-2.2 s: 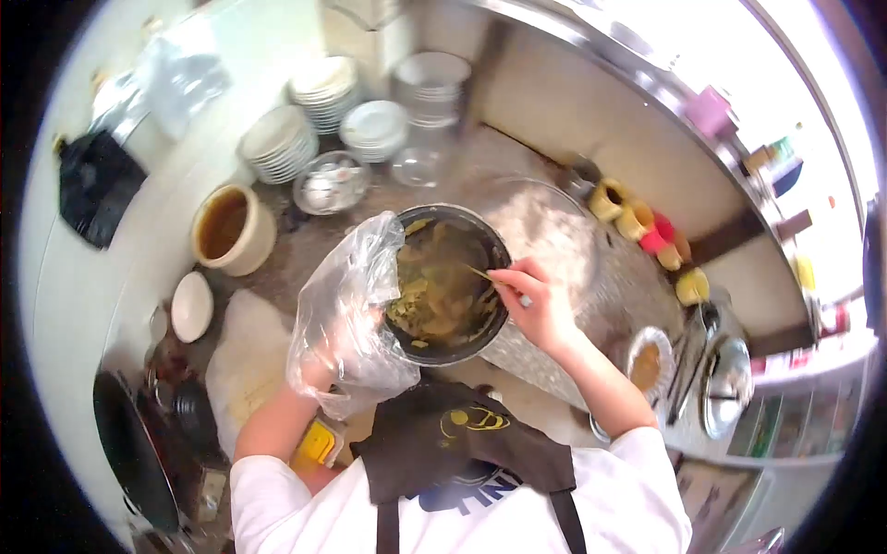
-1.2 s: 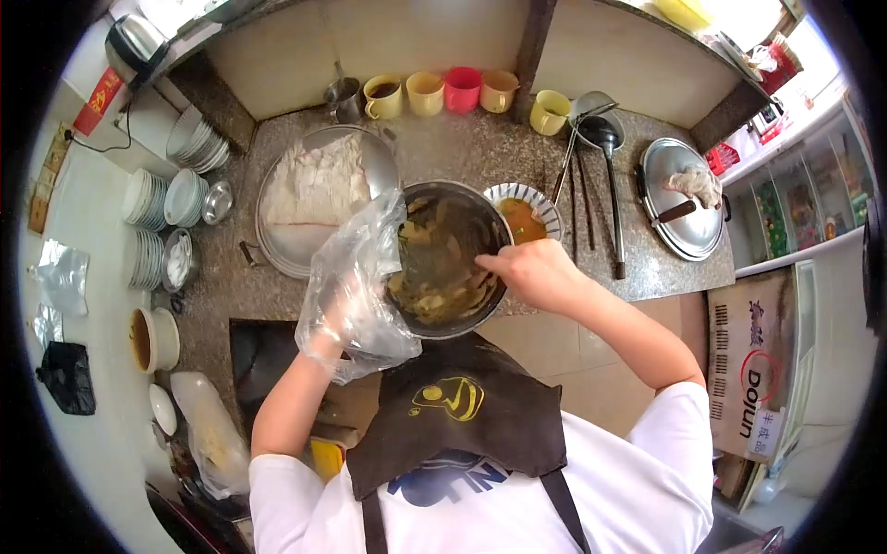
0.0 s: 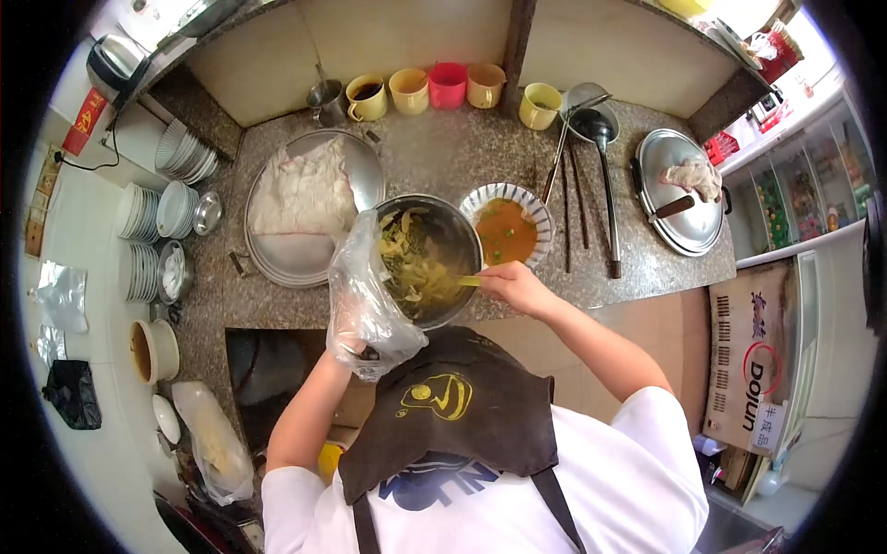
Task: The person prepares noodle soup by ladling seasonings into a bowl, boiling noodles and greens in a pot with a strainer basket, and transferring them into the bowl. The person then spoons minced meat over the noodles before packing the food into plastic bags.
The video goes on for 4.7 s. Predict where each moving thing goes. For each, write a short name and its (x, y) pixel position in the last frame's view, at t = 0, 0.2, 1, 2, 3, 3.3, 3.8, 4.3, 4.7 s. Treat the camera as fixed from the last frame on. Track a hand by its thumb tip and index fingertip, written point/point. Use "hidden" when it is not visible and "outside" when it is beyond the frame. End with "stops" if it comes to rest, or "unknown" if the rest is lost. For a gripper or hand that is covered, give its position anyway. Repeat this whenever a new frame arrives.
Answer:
dark metal pot of pickled greens: (419, 262) (418, 262) (406, 274) (402, 282) (413, 285) (412, 276) (409, 279) stops
clear plastic bag: (366, 299) (367, 298) (360, 310) (349, 317) (360, 314) (361, 305) (355, 309) (352, 312) (350, 315)
yellow-green plastic spoon: (455, 281) (464, 265) (530, 224) (423, 288) (439, 306) (451, 275) (523, 230) (521, 225) (442, 273)
left hand: (374, 284)/(372, 267) (373, 282)/(375, 268) (362, 298)/(367, 285) (363, 298)/(353, 269) (375, 301)/(366, 274) (363, 294)/(366, 282) (350, 296)/(357, 287) (352, 300)/(357, 287) (358, 305)/(362, 293)
right hand: (484, 282)/(478, 285) (498, 269)/(487, 267) (558, 263)/(556, 245) (467, 302)/(444, 288) (463, 303)/(453, 304) (488, 274)/(477, 276) (551, 245)/(543, 240) (556, 262)/(550, 243) (494, 287)/(482, 268)

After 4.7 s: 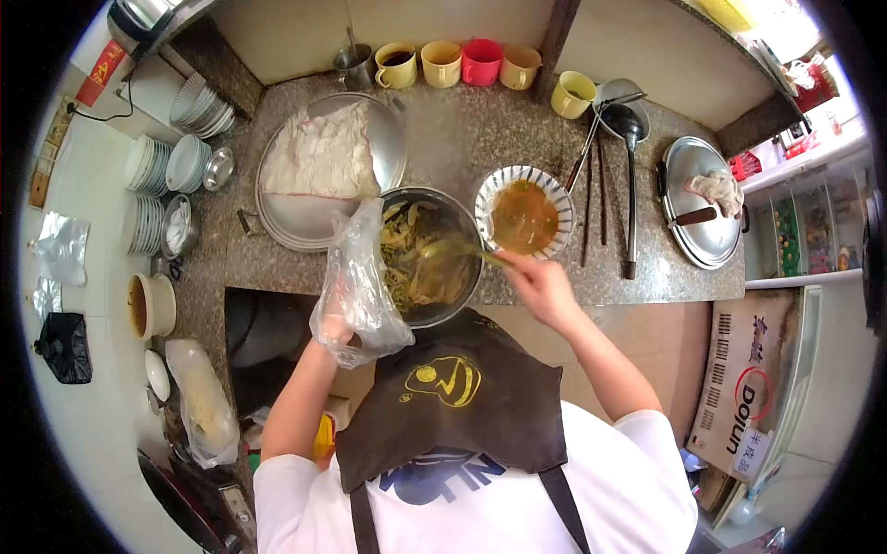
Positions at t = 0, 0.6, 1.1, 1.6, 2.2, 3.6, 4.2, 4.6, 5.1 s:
dark metal pot of pickled greens: (421, 256) (420, 265) (428, 257) (432, 254) (422, 256) (319, 284) (188, 314) (185, 308) (185, 302)
clear plastic bag: (358, 285) (352, 294) (360, 284) (368, 278) (356, 282) (270, 327) (181, 346) (179, 329) (172, 332)
yellow-green plastic spoon: (460, 251) (451, 295) (460, 265) (474, 259) (547, 220) (491, 207) (187, 300) (172, 292) (171, 288)
left hand: (368, 276)/(372, 263) (388, 312)/(361, 254) (384, 279)/(375, 247) (384, 270)/(376, 240) (358, 269)/(364, 257) (272, 317)/(277, 300) (166, 340)/(171, 328) (178, 341)/(173, 338) (145, 329)/(154, 330)
right hand: (514, 272)/(503, 251) (466, 293)/(461, 291) (491, 270)/(483, 267) (504, 262)/(496, 259) (581, 248)/(575, 238) (514, 250)/(514, 230) (202, 300)/(203, 292) (181, 289)/(185, 286) (181, 284)/(185, 284)

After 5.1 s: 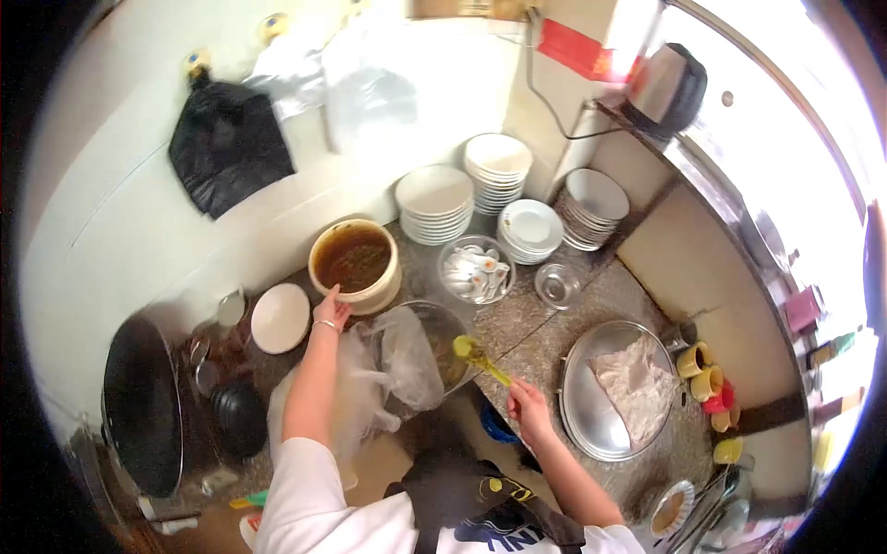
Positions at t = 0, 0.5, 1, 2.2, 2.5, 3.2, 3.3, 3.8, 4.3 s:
yellow-green plastic spoon: (480, 359) (580, 343) hidden (667, 532) (666, 534) (677, 526) (680, 525) (685, 521) (690, 517)
cream plastic tub of sauce: (355, 266) (456, 249) (673, 459) (670, 499) (673, 500) (665, 505) (664, 505) (643, 501) (637, 501)
left hand: (335, 284)/(336, 292) (410, 274)/(404, 268) (679, 451)/(672, 450) (672, 506)/(667, 510) (675, 509)/(668, 512) (667, 514)/(660, 516) (665, 513)/(658, 515) (643, 510)/(637, 514) (635, 510)/(628, 513)
right hand: (513, 385)/(505, 381) (614, 388)/(602, 374) (694, 489)/(698, 475) (667, 548)/(669, 538) (672, 543)/(667, 537) (683, 538)/(676, 535) (686, 539)/(680, 535) (683, 537)/(682, 530) (678, 540)/(688, 532)

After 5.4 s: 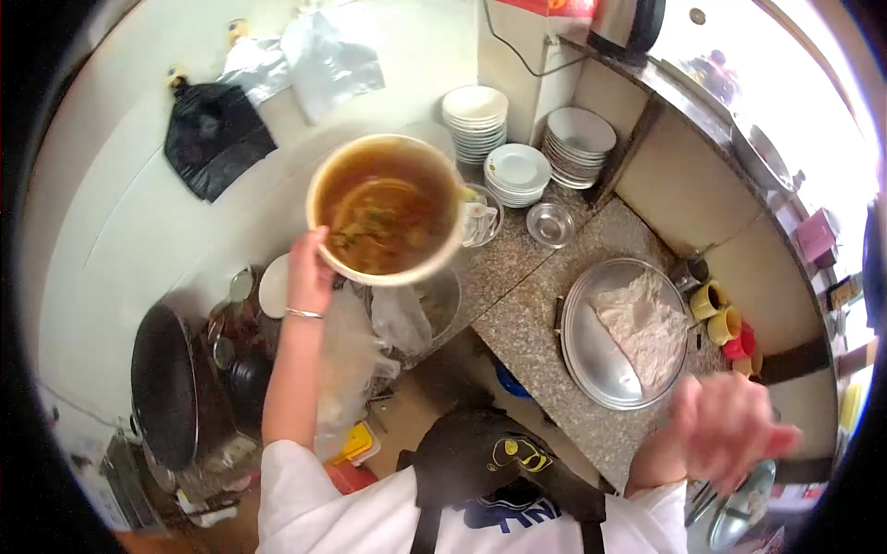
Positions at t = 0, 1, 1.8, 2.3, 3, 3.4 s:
cream plastic tub of sauce: (387, 209) (379, 240) hidden hidden hidden (389, 257)
round metal pot lid: (744, 506) (744, 506) (744, 506) (744, 506) (749, 508) (762, 502)
small bunched white cloth: (754, 503) (754, 503) (754, 503) (754, 503) (758, 501) (772, 494)
left hand: (323, 232)/(326, 232) (313, 237)/(318, 233) (754, 445)/(754, 438) (731, 527)/(733, 517) (740, 530)/(747, 511) (723, 524)/(722, 509)

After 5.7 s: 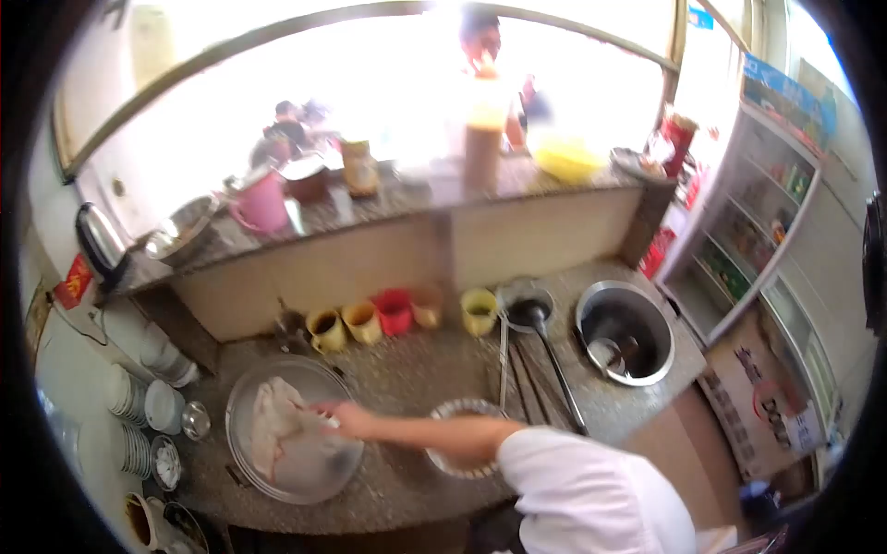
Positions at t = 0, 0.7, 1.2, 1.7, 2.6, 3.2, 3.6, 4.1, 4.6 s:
pair of long dark chopsticks: (527, 384) (527, 384) (527, 384) (527, 384) (677, 343) (661, 328) (646, 351) (661, 336) (662, 336)
strainer basket with wooden handle: (606, 355) (606, 355) (606, 355) (606, 355) (606, 355) (612, 354) (614, 352) (622, 344) (629, 341)

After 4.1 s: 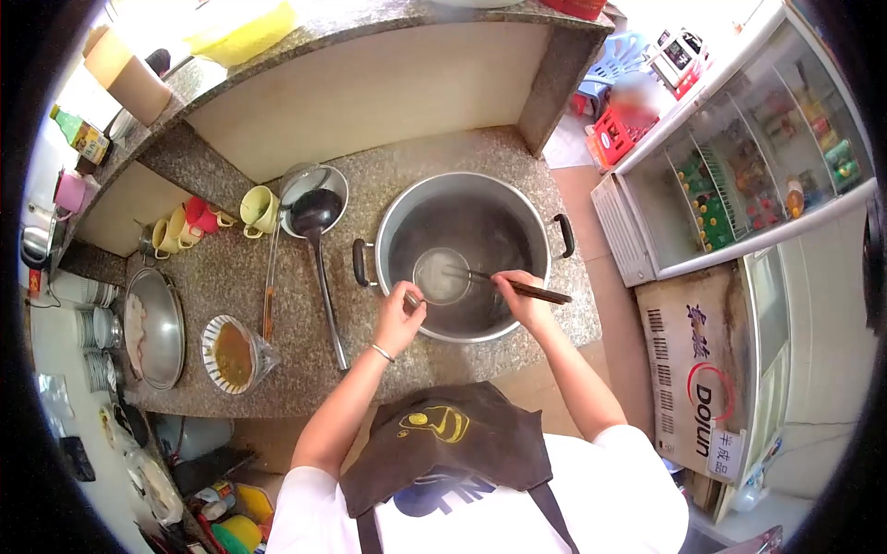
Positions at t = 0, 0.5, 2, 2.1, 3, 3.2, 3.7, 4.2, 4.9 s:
pair of long dark chopsticks: (510, 284) (506, 288) (529, 313) (506, 319) (506, 292) (524, 303) (536, 366) (427, 333) (427, 333)
strainer basket with wooden handle: (439, 277) (446, 278) (446, 286) (445, 285) (423, 282) (423, 286) (427, 290) (415, 293) (415, 293)
left hand: (423, 304)/(416, 297) (434, 318)/(429, 311) (429, 327)/(425, 320) (425, 325)/(419, 318) (401, 313)/(392, 307) (404, 311)/(397, 305) (406, 312)/(396, 289) (358, 375)/(317, 355) (411, 505)/(408, 509)
right hand: (496, 281)/(495, 280) (497, 284)/(496, 281) (511, 314)/(508, 309) (494, 315)/(492, 311) (507, 293)/(503, 289) (538, 304)/(529, 301) (580, 360)/(564, 365) (471, 374)/(455, 374) (357, 419)/(355, 401)

